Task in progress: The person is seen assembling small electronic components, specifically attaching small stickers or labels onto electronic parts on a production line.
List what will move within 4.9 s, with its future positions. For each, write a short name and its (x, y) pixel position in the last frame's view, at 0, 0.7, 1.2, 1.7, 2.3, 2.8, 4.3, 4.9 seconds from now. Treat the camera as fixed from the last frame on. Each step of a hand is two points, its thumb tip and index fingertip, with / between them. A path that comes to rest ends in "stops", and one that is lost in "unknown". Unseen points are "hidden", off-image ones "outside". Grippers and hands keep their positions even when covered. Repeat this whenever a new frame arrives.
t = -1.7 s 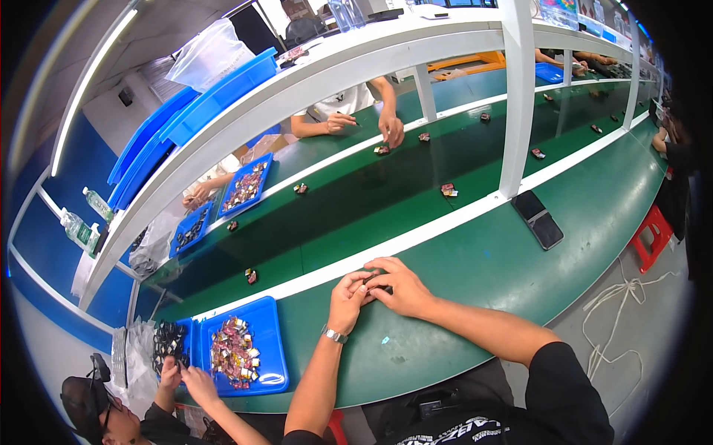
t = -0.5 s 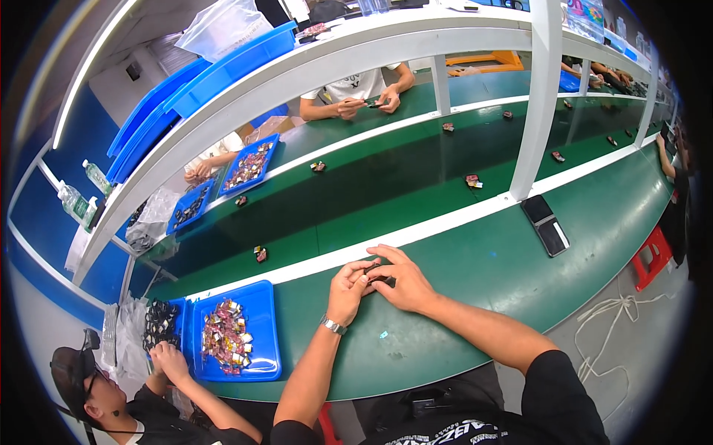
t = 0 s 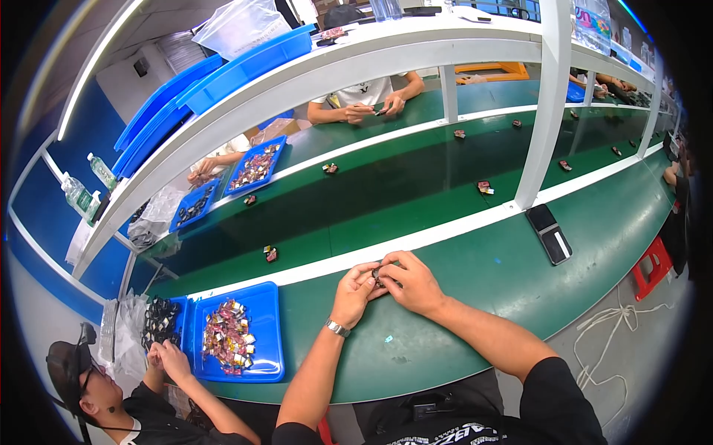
small black electronic module with pink circuit board: (378, 278) (379, 279) (387, 285) (393, 279) (389, 277) (389, 277) (425, 210) (425, 210)
small black electronic module with pink circuit board: (271, 254) (271, 254) (271, 254) (271, 254) (271, 254) (271, 254) (344, 296) (385, 293)
left hand: (374, 277)/(378, 265) (375, 278)/(378, 267) (378, 278)/(378, 268) (378, 281)/(379, 269) (376, 280)/(377, 266) (377, 280)/(379, 266) (348, 259)/(359, 263) (378, 278)/(382, 266)
right hand: (386, 280)/(385, 274) (384, 278)/(387, 272) (388, 274)/(387, 268) (387, 276)/(388, 269) (386, 279)/(386, 275) (386, 276)/(386, 271) (381, 279)/(370, 252) (398, 286)/(389, 277)

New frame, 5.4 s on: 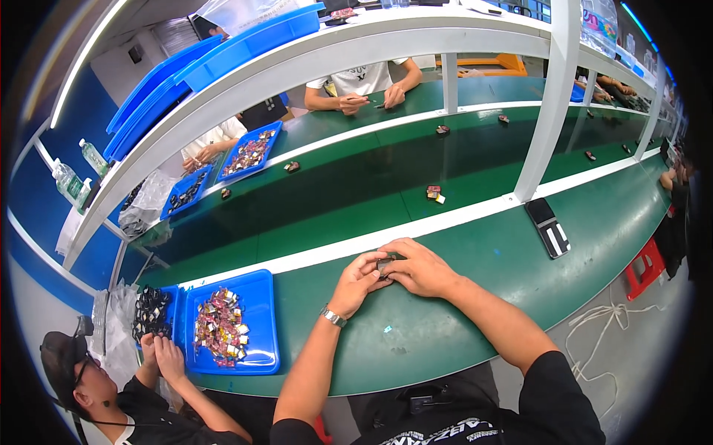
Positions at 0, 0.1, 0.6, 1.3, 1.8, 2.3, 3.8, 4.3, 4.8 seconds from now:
left hand: (379, 273)/(385, 254) (381, 276)/(386, 256) (382, 278)/(386, 261) (376, 271)/(376, 267) (375, 269)/(380, 256) (374, 268)/(380, 258) (366, 265)/(368, 255) (370, 266)/(374, 254) (370, 264)/(374, 253)
right hand: (394, 276)/(389, 271) (392, 275)/(388, 272) (392, 282)/(389, 279) (389, 275)/(386, 269) (386, 274)/(384, 268) (385, 277)/(380, 269) (380, 278)/(370, 266) (387, 269)/(386, 263) (385, 268)/(387, 262)

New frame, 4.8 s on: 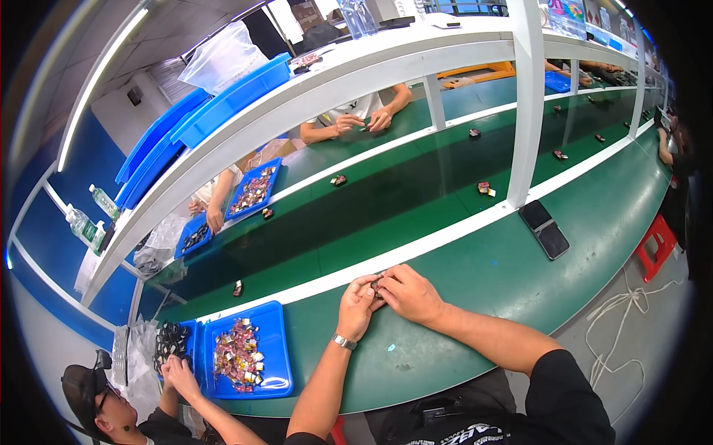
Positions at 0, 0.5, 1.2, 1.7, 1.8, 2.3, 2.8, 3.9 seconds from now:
small black electronic module with pink circuit board: (377, 288) (379, 289) (382, 289) (386, 290) (385, 291) (413, 230) (433, 222) (433, 222)
small black electronic module with pink circuit board: (237, 288) (237, 288) (237, 288) (237, 288) (237, 288) (237, 288) (237, 288) (322, 268)
left hand: (372, 288)/(375, 278) (372, 289)/(375, 278) (370, 291)/(372, 279) (374, 292)/(376, 280) (375, 293)/(375, 281) (363, 284)/(365, 282) (361, 282)/(365, 278) (302, 261)/(298, 260)
right hand: (384, 290)/(385, 285) (386, 289)/(388, 287) (385, 292)/(383, 287) (385, 288)/(384, 280) (383, 291)/(382, 282) (414, 225)/(415, 221) (393, 273)/(395, 272) (391, 270)/(390, 268)

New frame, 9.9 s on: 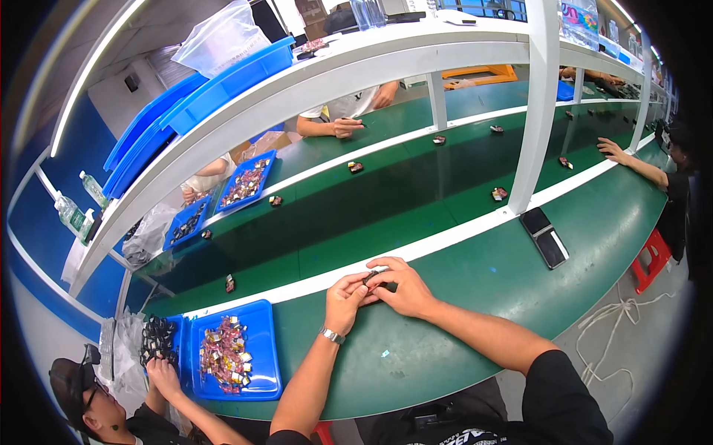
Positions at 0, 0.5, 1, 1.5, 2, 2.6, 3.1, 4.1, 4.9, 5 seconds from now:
small black electronic module with pink circuit board: (369, 280) (371, 282) (373, 283) (365, 291) (368, 298) (346, 253) (382, 239) stops
small black electronic module with pink circuit board: (230, 284) (230, 284) (230, 284) (230, 284) (230, 284) (230, 284) (260, 270) (427, 299) (355, 300) (355, 299)
left hand: (365, 285)/(366, 275) (364, 286)/(365, 274) (365, 285)/(367, 272) (370, 283)/(372, 271) (378, 280)/(378, 272) (343, 240)/(340, 236) (268, 270)/(253, 274) (365, 288)/(358, 268) (363, 281)/(366, 267) (363, 281)/(367, 268)
right hand: (376, 290)/(370, 285) (377, 290)/(373, 282) (376, 287)/(375, 281) (379, 280)/(379, 276) (382, 277)/(386, 269) (386, 262)/(392, 262) (385, 261)/(388, 258) (367, 279)/(372, 272) (382, 282)/(374, 277) (383, 282)/(375, 277)

